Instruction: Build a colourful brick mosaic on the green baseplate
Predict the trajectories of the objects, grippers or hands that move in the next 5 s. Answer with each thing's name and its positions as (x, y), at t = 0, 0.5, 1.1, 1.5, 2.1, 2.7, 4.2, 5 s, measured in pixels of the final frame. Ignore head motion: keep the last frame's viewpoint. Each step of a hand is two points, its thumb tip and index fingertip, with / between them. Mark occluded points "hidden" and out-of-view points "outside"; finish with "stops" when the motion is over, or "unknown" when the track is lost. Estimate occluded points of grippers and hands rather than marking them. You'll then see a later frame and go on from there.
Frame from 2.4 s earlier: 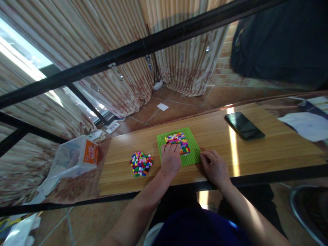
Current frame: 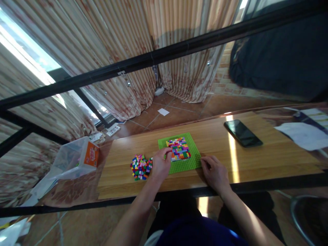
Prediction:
small toy brick: (172, 150) (178, 146) (179, 146) (178, 146) hidden hidden hidden hidden
left hand: (170, 152)/(173, 150) (177, 148)/(179, 148) (177, 148)/(181, 148) (177, 147)/(180, 149) (176, 150)/(179, 146) (176, 151)/(180, 147) (166, 162)/(168, 152) (141, 161)/(142, 158)

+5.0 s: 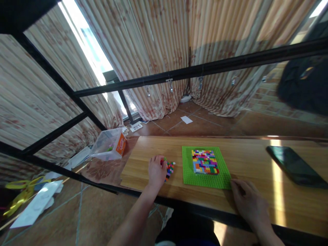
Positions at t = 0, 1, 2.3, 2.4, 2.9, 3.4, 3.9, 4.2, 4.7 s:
small magenta brick: hidden (198, 184) (176, 176) (176, 177) (176, 173) (177, 171) (177, 171) (177, 171) hidden
small yellow-green brick: hidden hidden hidden hidden hidden (174, 178) (168, 181) (167, 180) (184, 168)
left hand: (164, 162)/(165, 159) (201, 179)/(197, 179) (179, 177)/(175, 175) (180, 178)/(176, 176) (174, 176)/(170, 174) (177, 179)/(174, 178) (173, 183)/(170, 178) (172, 181)/(169, 178) (185, 170)/(187, 168)
right hand: (233, 183)/(231, 182) (199, 181)/(197, 182) (177, 172)/(175, 176) (177, 173)/(175, 177) (177, 173)/(176, 178) (174, 175)/(173, 179) (180, 174)/(179, 178) (180, 172)/(177, 174) (223, 187)/(219, 184)

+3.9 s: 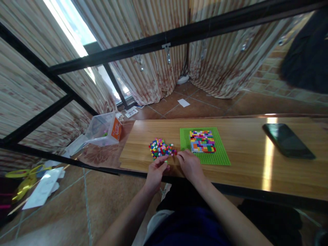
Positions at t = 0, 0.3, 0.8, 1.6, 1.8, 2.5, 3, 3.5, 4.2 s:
small yellow-green brick: (166, 162) (166, 161) (181, 149) (200, 139) (200, 139) hidden hidden hidden hidden
left hand: (171, 163)/(168, 159) (170, 161)/(167, 159) (182, 151)/(185, 149) (198, 140)/(201, 140) (197, 140)/(201, 140) (198, 142)/(201, 142) (174, 144)/(179, 140) (154, 157)/(157, 155) (157, 151)/(159, 151)
right hand: (178, 155)/(176, 159) (177, 153)/(175, 154) (218, 164)/(214, 162) (235, 159)/(233, 157) (236, 159)/(233, 158) (236, 160)/(232, 158) (235, 161)/(233, 159) stops

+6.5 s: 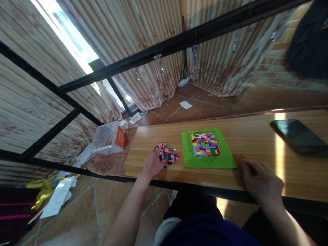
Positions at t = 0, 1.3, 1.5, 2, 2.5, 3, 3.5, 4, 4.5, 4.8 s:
left hand: (163, 160)/(163, 151) (165, 149)/(164, 149) (161, 149)/(166, 148) (165, 150)/(166, 153) (166, 151)/(165, 153) (166, 151)/(166, 155) (165, 150)/(164, 157) (168, 151)/(166, 155) (165, 152)/(167, 153) (163, 151)/(164, 155)

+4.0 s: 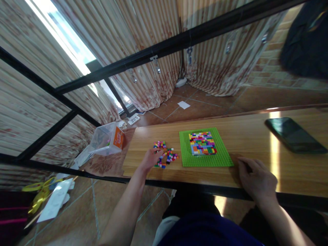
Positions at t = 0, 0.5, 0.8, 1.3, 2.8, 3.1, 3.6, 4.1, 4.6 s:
left hand: (166, 151)/(164, 155) (163, 152)/(165, 153) (161, 151)/(162, 155) (164, 149)/(165, 154) (162, 155)/(164, 147) (165, 152)/(164, 148) (161, 154)/(161, 158) (164, 158)/(165, 161) (165, 151)/(165, 154)

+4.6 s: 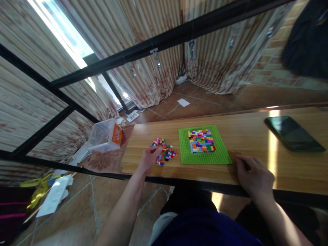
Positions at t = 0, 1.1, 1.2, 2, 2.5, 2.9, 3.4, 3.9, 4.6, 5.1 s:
long lavender-blue brick: (159, 158) (197, 158) (201, 159) (207, 144) stops
left hand: (164, 148)/(164, 151) (199, 155)/(194, 158) (203, 156)/(198, 159) (203, 150)/(199, 144) (207, 153)/(203, 143) (207, 154)/(201, 141) (206, 158)/(203, 143) (201, 159)/(203, 144) (169, 164)/(169, 158) (161, 167)/(160, 162)
right hand: (238, 159)/(237, 157) (236, 158)/(234, 156) (227, 162)/(225, 156) (215, 145)/(212, 146) (213, 141)/(213, 141) (213, 140)/(214, 139) (211, 137)/(211, 139) (211, 138)/(211, 139) (239, 154)/(237, 152) (237, 155)/(234, 154)

